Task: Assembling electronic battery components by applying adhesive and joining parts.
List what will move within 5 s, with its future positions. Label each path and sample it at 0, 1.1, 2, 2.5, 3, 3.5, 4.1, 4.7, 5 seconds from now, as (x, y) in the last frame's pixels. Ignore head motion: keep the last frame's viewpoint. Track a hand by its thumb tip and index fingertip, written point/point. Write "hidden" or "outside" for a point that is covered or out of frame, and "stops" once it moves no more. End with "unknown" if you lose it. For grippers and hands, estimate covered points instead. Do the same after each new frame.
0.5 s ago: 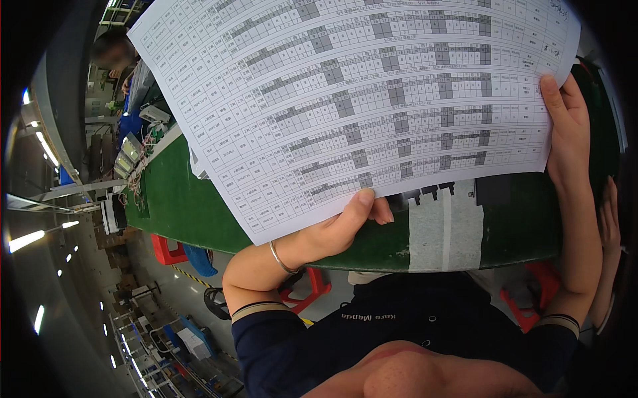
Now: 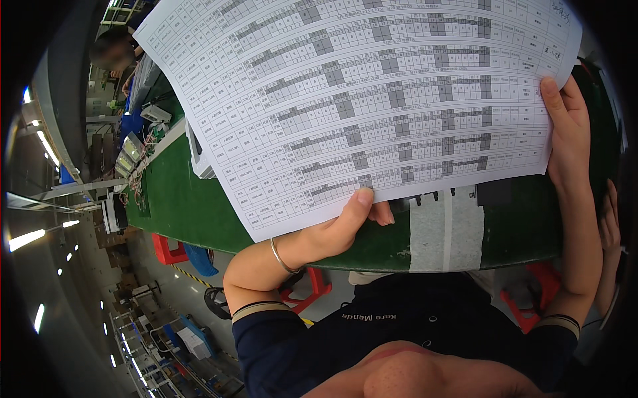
white printed table sheet: (348, 86) (344, 88) (346, 85) (337, 89) (339, 94) (342, 87) (346, 89) (343, 94) (341, 97)

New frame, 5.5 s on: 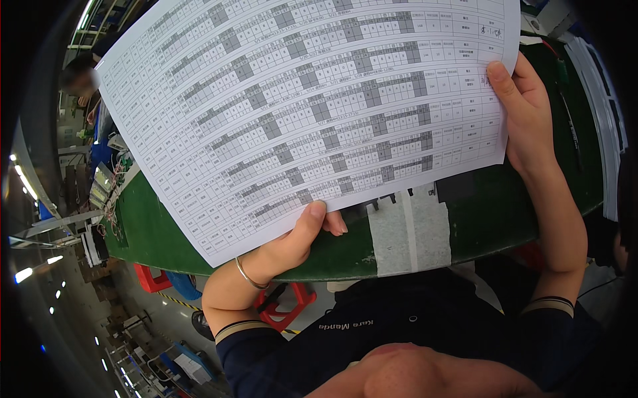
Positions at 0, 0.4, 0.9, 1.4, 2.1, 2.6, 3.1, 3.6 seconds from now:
white printed table sheet: (283, 110) (284, 113) (299, 85) (370, 38) (391, 42) stops
left hand: (319, 203)/(339, 215) (322, 204)/(340, 213) (316, 204)/(331, 222) (316, 277)/(331, 269) (307, 270)/(316, 270) (306, 268)/(313, 269) (303, 271)/(308, 273) (304, 273)/(306, 275)
right hand: (494, 63)/(471, 46) (494, 64)/(471, 48) (477, 58)/(466, 46) (478, 56)/(469, 42) (494, 66)/(486, 53) stops

